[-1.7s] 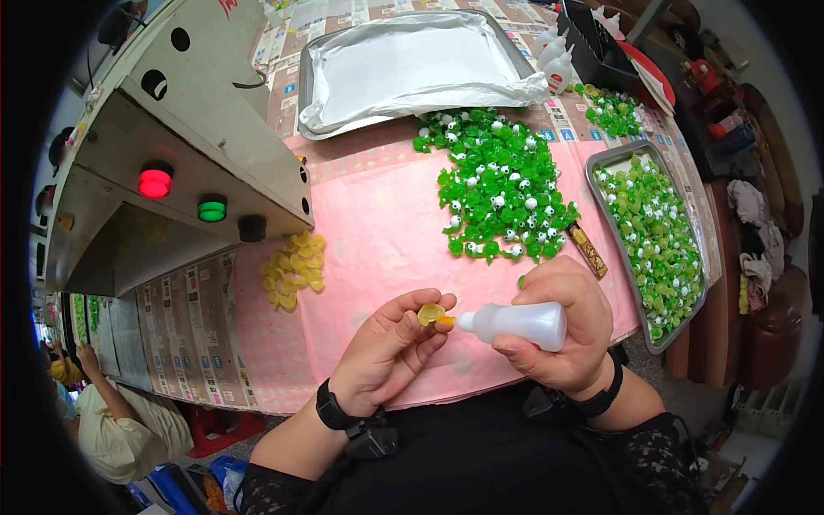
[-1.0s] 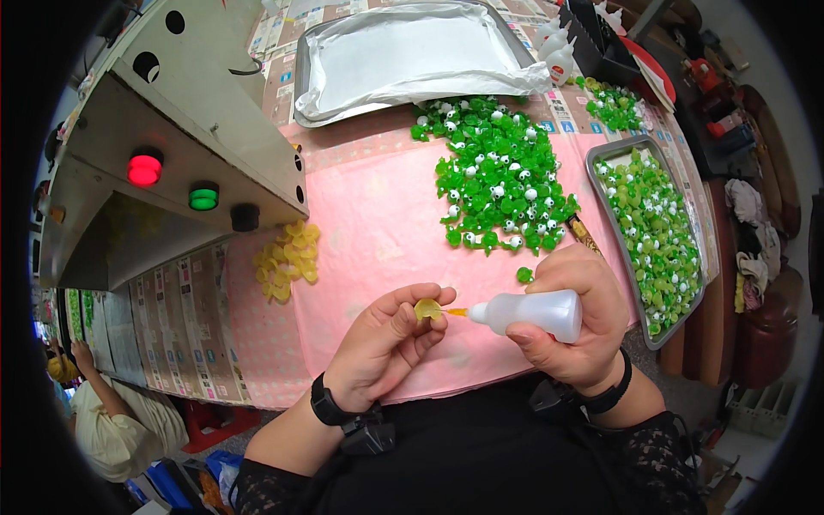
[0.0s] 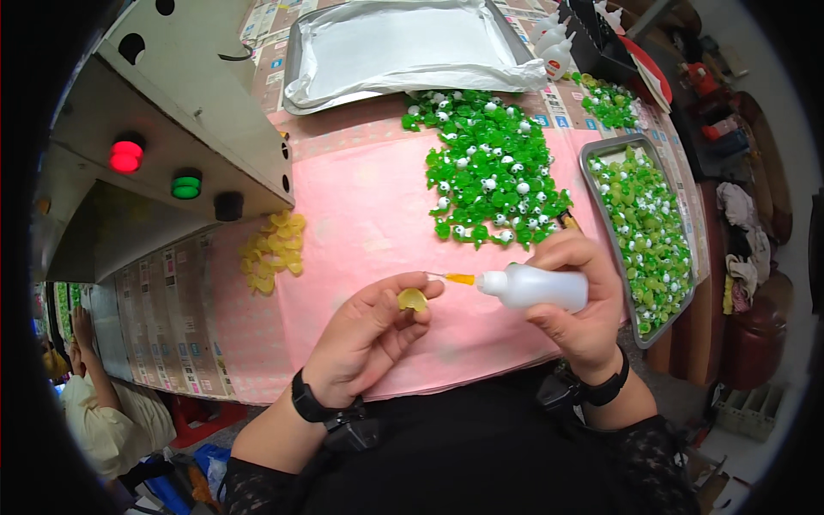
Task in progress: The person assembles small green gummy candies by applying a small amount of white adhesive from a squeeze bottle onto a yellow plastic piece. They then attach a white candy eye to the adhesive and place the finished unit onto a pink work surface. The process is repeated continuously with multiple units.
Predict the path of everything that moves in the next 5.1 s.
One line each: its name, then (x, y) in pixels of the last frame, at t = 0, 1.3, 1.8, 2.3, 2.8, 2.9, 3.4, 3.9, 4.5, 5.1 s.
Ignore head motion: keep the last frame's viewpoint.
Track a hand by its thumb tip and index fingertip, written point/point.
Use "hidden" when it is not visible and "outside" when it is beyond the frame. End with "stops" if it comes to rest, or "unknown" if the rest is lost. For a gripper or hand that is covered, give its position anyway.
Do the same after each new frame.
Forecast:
white glue squeeze bottle with orange nozzle: (538, 287) (454, 346) stops
yellow plastic shell: (412, 300) (418, 262) (432, 273) (413, 263) (436, 281) (436, 281) (436, 286) (453, 295) hidden hidden
green toy piece with white head: hidden (495, 265) (434, 270) (413, 261) (437, 272) (437, 272) (437, 281) (451, 291) (470, 274) (471, 278)
left hand: (384, 290)/(421, 277) (394, 256)/(421, 238) (423, 274)/(433, 239) (399, 256)/(413, 225) (428, 286)/(417, 262) (430, 288)/(418, 270) (426, 294)/(419, 283) (442, 301)/(433, 296) (463, 287)/(451, 278) (467, 291)/(453, 282)
right hand: (519, 317)/(537, 266) (512, 271)/(498, 252) (459, 284)/(442, 257) (451, 301)/(433, 252) (443, 288)/(440, 262) (445, 291)/(439, 266) (446, 297)/(439, 276) (472, 296)/(456, 289) (470, 286)/(486, 277) (474, 292)/(487, 280)

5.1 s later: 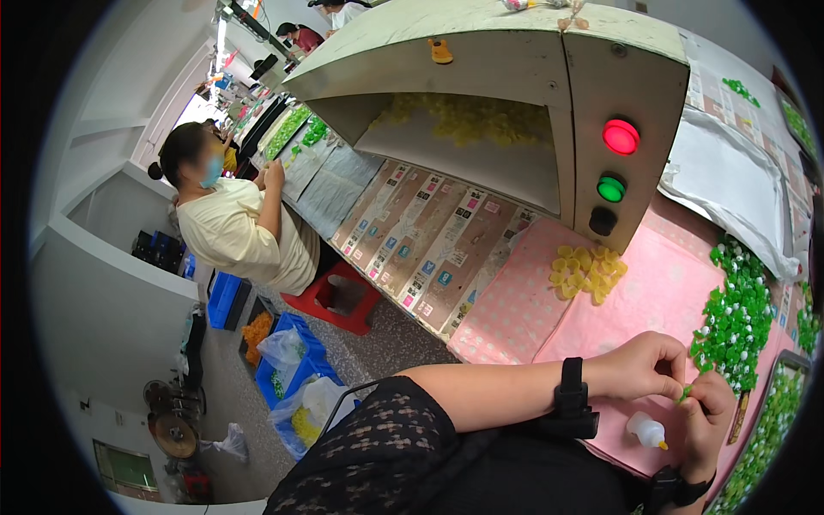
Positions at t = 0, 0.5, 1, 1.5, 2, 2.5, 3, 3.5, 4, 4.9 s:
white glue squeeze bottle with orange nozzle: (646, 430) (646, 430) (646, 430) (646, 430) (646, 430) (646, 430) (646, 430) (646, 430) (647, 428) (723, 405)
green toy piece with white head: (686, 391) (686, 389) (686, 390) (681, 394) (678, 376) (674, 375) (684, 374) hidden hidden hidden
left hand: (674, 398)/(673, 386) (675, 397)/(671, 386) (675, 398)/(671, 386) (670, 400)/(667, 388) (667, 375)/(672, 368) (662, 372)/(670, 363) (666, 373)/(675, 365) (596, 294)/(594, 284) (642, 332)/(653, 324) (657, 373)/(670, 364)
right hand: (680, 402)/(686, 401) (678, 402)/(687, 398) (678, 403)/(686, 399) (675, 406)/(682, 400) (674, 391)/(685, 370) (670, 389)/(681, 374) (679, 389)/(691, 372) unknown

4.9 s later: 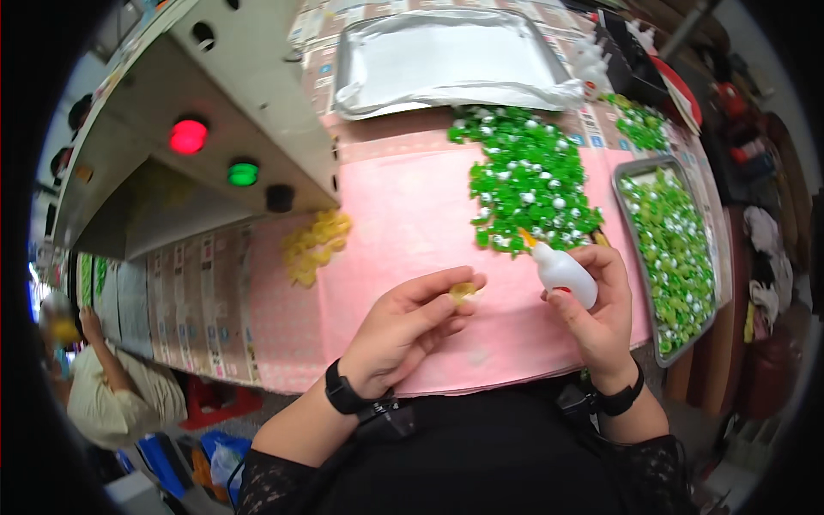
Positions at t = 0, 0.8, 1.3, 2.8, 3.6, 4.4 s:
white glue squeeze bottle with orange nozzle: (564, 274) (544, 317) (553, 312) (517, 326) (486, 344) (486, 344)
yellow plastic shell: (462, 294) (449, 301) (449, 303) (439, 282) (459, 262) (469, 271)
green toy piece with white head: hidden hidden hidden hidden (534, 235) (472, 267)
left hand: (449, 295)/(467, 272) (425, 297)/(453, 282) (425, 297)/(455, 284) (415, 273)/(445, 258) (434, 252)/(462, 241) (457, 266)/(473, 243)
right hand: (552, 296)/(572, 256) (519, 330)/(547, 296) (527, 321)/(557, 291) (517, 343)/(515, 303) (541, 265)/(538, 258) (492, 277)/(490, 263)

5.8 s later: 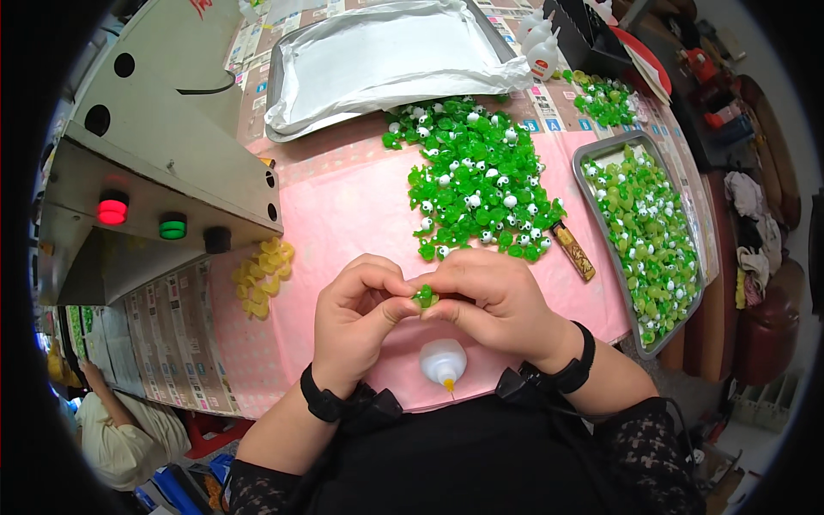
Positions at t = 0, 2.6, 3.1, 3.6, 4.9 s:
yellow plastic shell: (424, 301) (408, 303) (412, 303) (420, 295) (396, 274)
green toy piece with white head: (424, 296) (409, 300) (413, 299) (420, 291) (396, 270)
left hand: (415, 304)/(407, 292) (407, 305)/(393, 301) (409, 304)/(396, 300) (410, 295)/(406, 286) (383, 272)/(392, 248)

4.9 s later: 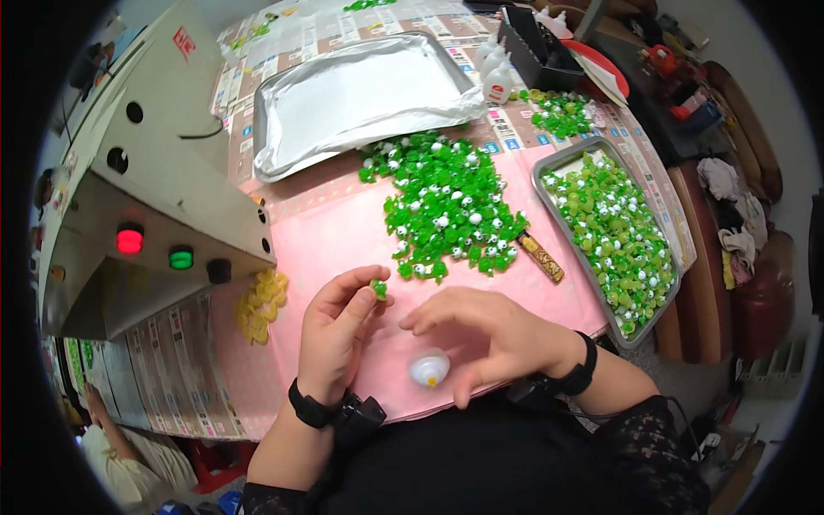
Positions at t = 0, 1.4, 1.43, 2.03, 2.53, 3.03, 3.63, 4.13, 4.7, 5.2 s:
white glue squeeze bottle with orange nozzle: (429, 368) (475, 268) (475, 269) (472, 270) (488, 249) (477, 254) (421, 347) (420, 364) stops
yellow plastic shell: (379, 292) (389, 300) (389, 301) (389, 301) (379, 291) (353, 289) (353, 288) (353, 288) (355, 287) hidden
green toy piece with white head: (379, 288) (389, 297) (389, 297) (390, 298) (380, 288) (354, 285) (354, 284) (354, 284) (356, 283) hidden
left hand: (367, 290)/(374, 270) (378, 299)/(386, 277) (377, 299)/(386, 277) (378, 299)/(389, 277) (364, 291)/(376, 275) (337, 281)/(339, 269) stops
right hand: (446, 392)/(420, 328) (462, 281)/(477, 251) (461, 280)/(477, 252) (458, 283)/(474, 255) (483, 259)/(492, 227) (470, 277)/(481, 234) (436, 357)/(410, 338) (438, 389)/(411, 348) (428, 354)/(411, 339) (429, 358)/(411, 339)

